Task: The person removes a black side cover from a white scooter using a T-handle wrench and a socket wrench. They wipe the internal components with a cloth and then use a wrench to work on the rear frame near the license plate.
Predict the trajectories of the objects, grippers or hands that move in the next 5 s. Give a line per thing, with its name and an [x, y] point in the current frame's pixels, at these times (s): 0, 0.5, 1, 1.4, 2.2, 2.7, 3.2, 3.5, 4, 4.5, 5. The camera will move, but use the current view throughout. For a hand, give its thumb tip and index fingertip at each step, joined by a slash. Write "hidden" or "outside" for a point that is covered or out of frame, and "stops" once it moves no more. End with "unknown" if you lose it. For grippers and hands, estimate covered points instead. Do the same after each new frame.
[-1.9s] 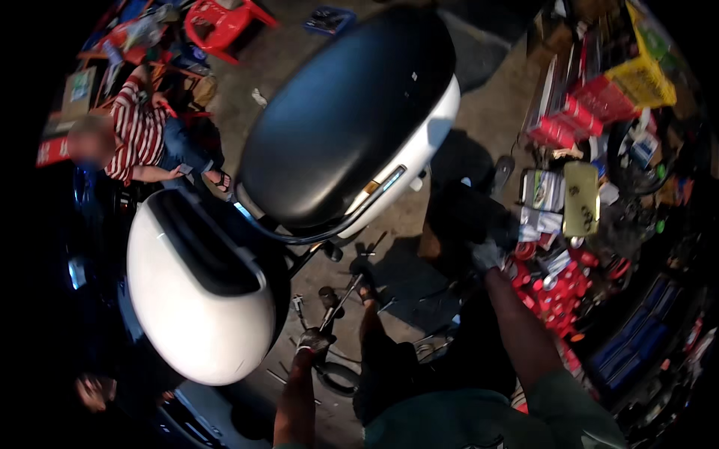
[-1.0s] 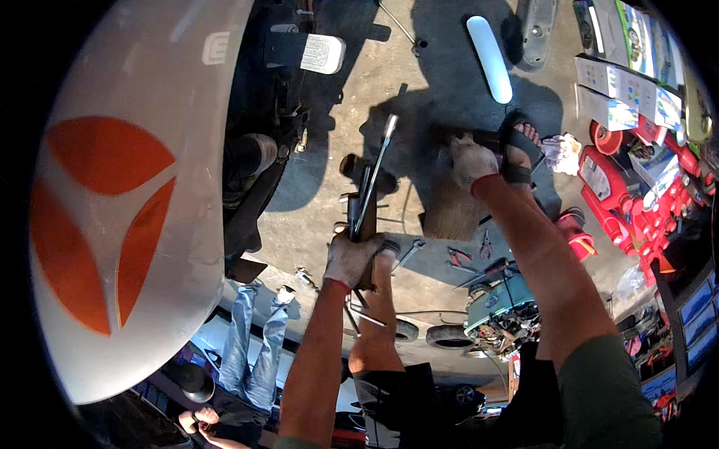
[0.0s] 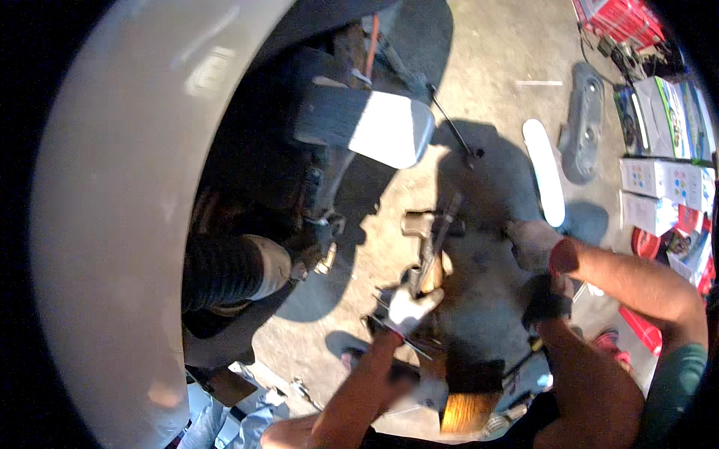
long T-handle socket wrench: [427, 264] [444, 260] [432, 281] [431, 288] [443, 296] [458, 258] [465, 321] [452, 326] [440, 305] [435, 306] [423, 316]
bunch of spare steel socket wrenches: [411, 290] [430, 271] [417, 304] [415, 308] [412, 320] stops
left hand: [438, 294]/[428, 278] [437, 280]/[423, 272] [419, 300]/[416, 292] [417, 307]/[409, 300] [447, 313]/[439, 303] [463, 293]/[470, 283] [502, 330]/[516, 318] [470, 330]/[493, 305] [453, 321]/[470, 304] [440, 322]/[457, 304] [430, 318]/[449, 303]
right hand: [515, 243]/[515, 234] [523, 233]/[521, 216] [552, 263]/[547, 250] [630, 265]/[628, 242] [577, 330]/[573, 307] [573, 329]/[567, 306] [549, 387]/[547, 367] [534, 386]/[545, 375] [531, 359]/[537, 350] [526, 355]/[530, 345] [524, 373]/[522, 366]

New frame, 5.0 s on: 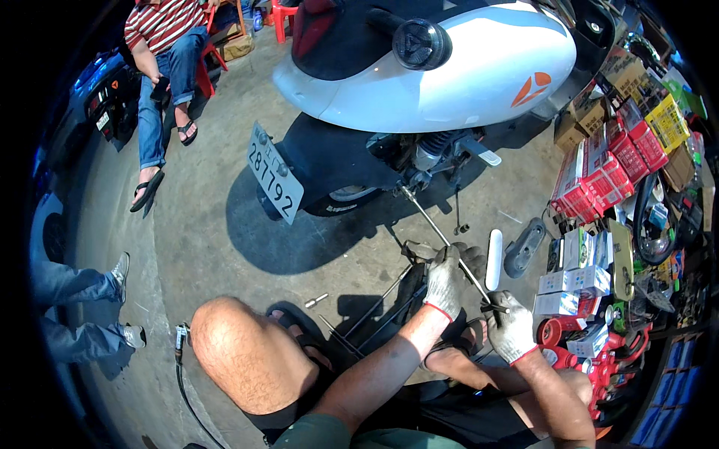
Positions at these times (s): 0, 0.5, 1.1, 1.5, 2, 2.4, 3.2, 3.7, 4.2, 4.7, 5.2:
left hand: [454, 246]/[464, 246] [449, 236]/[461, 239] [449, 235]/[459, 239] [447, 232]/[457, 237] [447, 231]/[456, 236] [445, 229]/[455, 235] [445, 224]/[455, 229] [446, 222]/[455, 228] [442, 220]/[452, 226] [444, 222]/[454, 227] [453, 236]/[460, 241]
right hand: [492, 309]/[491, 303] [502, 308]/[500, 312] [499, 313]/[479, 315] [480, 328]/[472, 322] [500, 303]/[478, 312] [497, 305]/[491, 308] [510, 306]/[513, 298] [495, 300]/[498, 295] [500, 296]/[497, 291] [505, 290]/[495, 302] [495, 308]/[493, 308]

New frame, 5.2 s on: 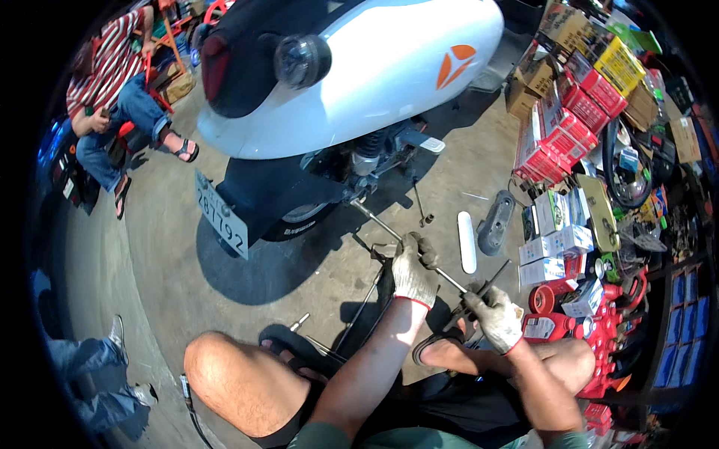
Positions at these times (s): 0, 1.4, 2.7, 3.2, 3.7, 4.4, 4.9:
long T-handle socket wrench: [413, 249] [468, 190] [473, 188] [474, 185] [468, 191] [462, 187] [469, 183]
left hand: [409, 233]/[417, 236] [460, 174]/[464, 178] [463, 176]/[465, 178] [506, 236]/[507, 243] [500, 244]/[494, 252] [502, 242]/[503, 228] [533, 225]/[537, 222]
right hand: [468, 295]/[467, 295] [519, 204]/[512, 214] [530, 189]/[525, 191] [522, 208]/[515, 193] [500, 213]/[505, 205] [491, 221]/[494, 211] [499, 207]/[499, 209]

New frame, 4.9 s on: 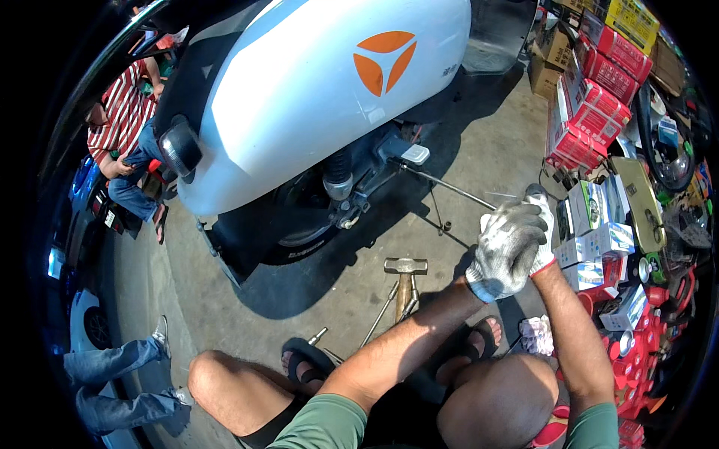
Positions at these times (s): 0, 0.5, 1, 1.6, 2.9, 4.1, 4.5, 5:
long T-handle socket wrench: [463, 193] [460, 195] [463, 193] [464, 197] [464, 193] [463, 195] [464, 196] [469, 212]
left hand: [535, 243]/[541, 238] [536, 241]/[537, 234] [530, 235]/[530, 224] [543, 214]/[533, 220] [536, 189]/[533, 205] [547, 174]/[539, 189] [539, 185]/[533, 197] [448, 199]/[450, 191]
right hand: [509, 214]/[510, 216] [512, 216]/[510, 218] [506, 209]/[504, 205] [514, 213]/[508, 213] [503, 216]/[513, 205] [519, 218]/[511, 205] [503, 228]/[507, 213] [508, 253]/[507, 233]

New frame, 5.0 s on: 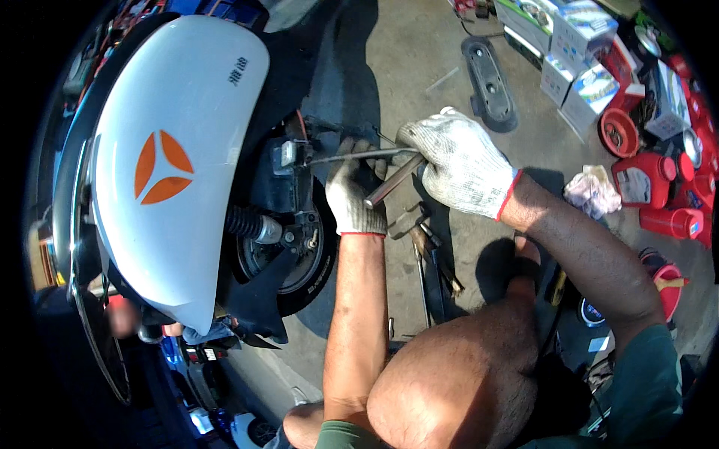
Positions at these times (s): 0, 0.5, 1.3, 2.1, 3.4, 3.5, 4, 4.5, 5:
long T-handle socket wrench: [368, 154] [366, 139] [336, 136] [349, 118] [349, 113] [353, 114] [349, 133] [340, 127] [343, 126]
left hand: [351, 155]/[352, 142] [333, 143]/[338, 137] [355, 110]/[370, 104] [353, 106]/[381, 95] [356, 80]/[354, 80] [348, 121]/[332, 120] [343, 129]/[350, 124] [330, 124]/[340, 119] [345, 126]/[348, 123]
right hand: [438, 159]/[413, 142] [416, 141]/[408, 128] [381, 95]/[363, 99] [396, 100]/[373, 95] [405, 78]/[399, 102] [396, 83]/[394, 109] [400, 125]/[391, 116] [380, 117]/[381, 106] [386, 115]/[380, 106]

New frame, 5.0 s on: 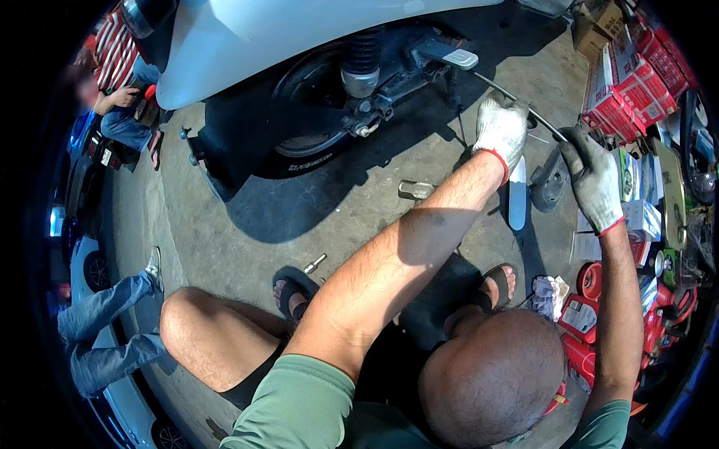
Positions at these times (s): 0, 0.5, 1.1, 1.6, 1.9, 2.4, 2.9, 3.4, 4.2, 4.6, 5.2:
long T-handle socket wrench: [524, 106] [532, 111] [535, 116] [524, 119] [524, 120] [526, 112] [526, 111] [539, 115] [534, 110] [517, 115] [521, 114]
left hand: [523, 107]/[516, 104] [605, 146]/[595, 142] [611, 122]/[601, 123] [522, 131]/[513, 123] [526, 130]/[522, 125] [532, 128]/[527, 115] [542, 139]/[527, 108] [606, 161]/[601, 153] [562, 118]/[555, 114] [520, 123]/[519, 125] [523, 122]/[521, 117]
right hand: [566, 144]/[562, 133] [568, 147]/[572, 134] [576, 149]/[564, 145] [561, 148]/[546, 149] [556, 155]/[551, 147] [563, 149]/[561, 140] [562, 141]/[557, 136] [564, 155]/[569, 145] [572, 145]/[557, 145] [550, 155]/[544, 152] [558, 156]/[555, 147]

